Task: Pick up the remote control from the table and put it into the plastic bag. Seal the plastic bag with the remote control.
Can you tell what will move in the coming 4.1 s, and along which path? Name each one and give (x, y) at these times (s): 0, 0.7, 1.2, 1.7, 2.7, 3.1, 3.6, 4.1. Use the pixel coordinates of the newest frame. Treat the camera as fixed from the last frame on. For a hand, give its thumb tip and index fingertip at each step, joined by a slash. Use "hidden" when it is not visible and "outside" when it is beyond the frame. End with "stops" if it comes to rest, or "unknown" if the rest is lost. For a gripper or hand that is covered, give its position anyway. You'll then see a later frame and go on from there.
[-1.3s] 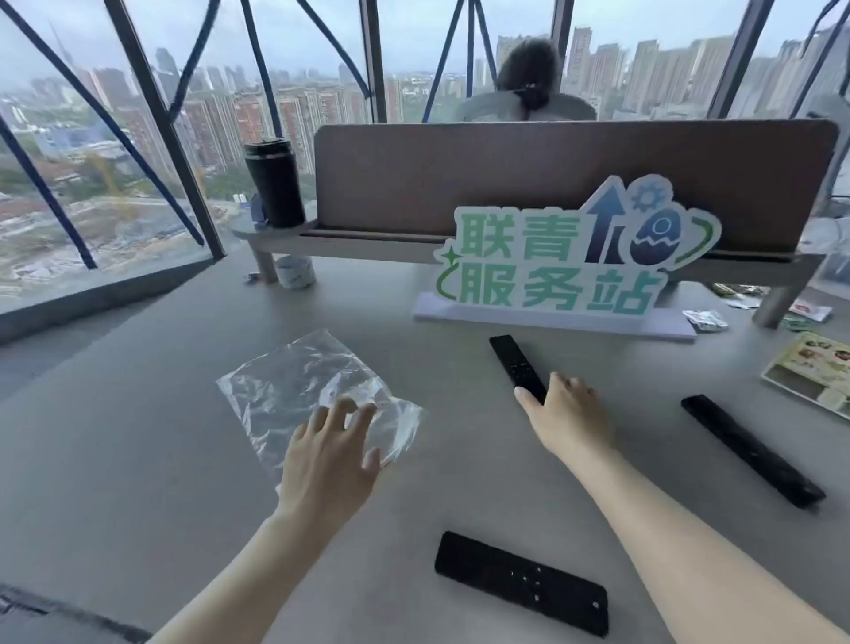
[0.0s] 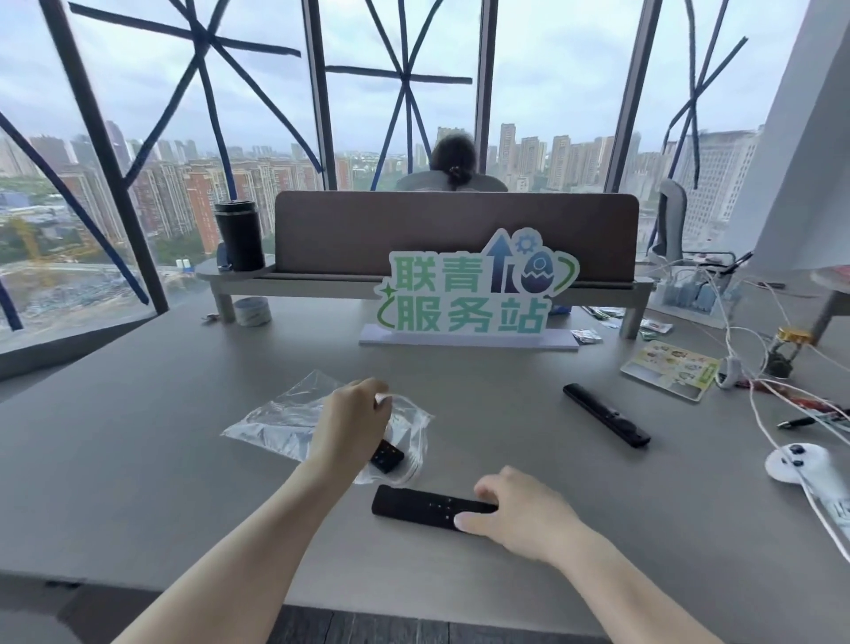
clear plastic zip bag: (325, 428) (387, 424) (396, 435) (395, 442) (401, 443) (431, 378) (479, 438) (514, 439)
black remote control: (436, 509) (467, 444) (454, 455) (454, 455) hidden hidden hidden hidden
left hand: (384, 394)/(385, 385) (467, 383)/(464, 393) (448, 404)/(450, 411) (442, 418)/(448, 422) (365, 482)/(404, 440) (360, 298)/(361, 291) (387, 332)/(387, 329) (470, 309)/(472, 313)
right hand: (456, 515)/(475, 503) (476, 439)/(492, 466) (640, 426)/(640, 445) (623, 432)/(618, 451) (496, 447)/(483, 446) (520, 298)/(503, 289) (554, 301)/(556, 325) (481, 315)/(486, 298)

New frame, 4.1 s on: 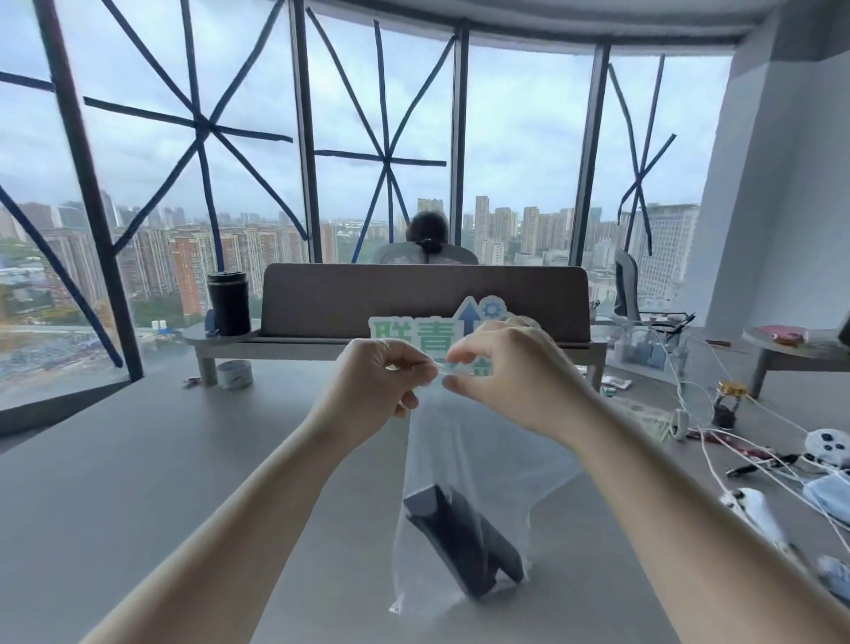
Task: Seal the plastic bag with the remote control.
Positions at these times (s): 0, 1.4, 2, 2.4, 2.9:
clear plastic zip bag: (471, 485) (456, 469) (404, 454) (335, 458) (258, 366)
left hand: (432, 371)/(433, 374) (409, 348)/(412, 358) (334, 342)/(337, 352) (266, 350)/(269, 355) (194, 346)/(195, 343)
right hand: (440, 376)/(445, 361) (473, 357)/(477, 370) (487, 368)/(495, 383) (405, 349)/(435, 366) (297, 349)/(308, 359)

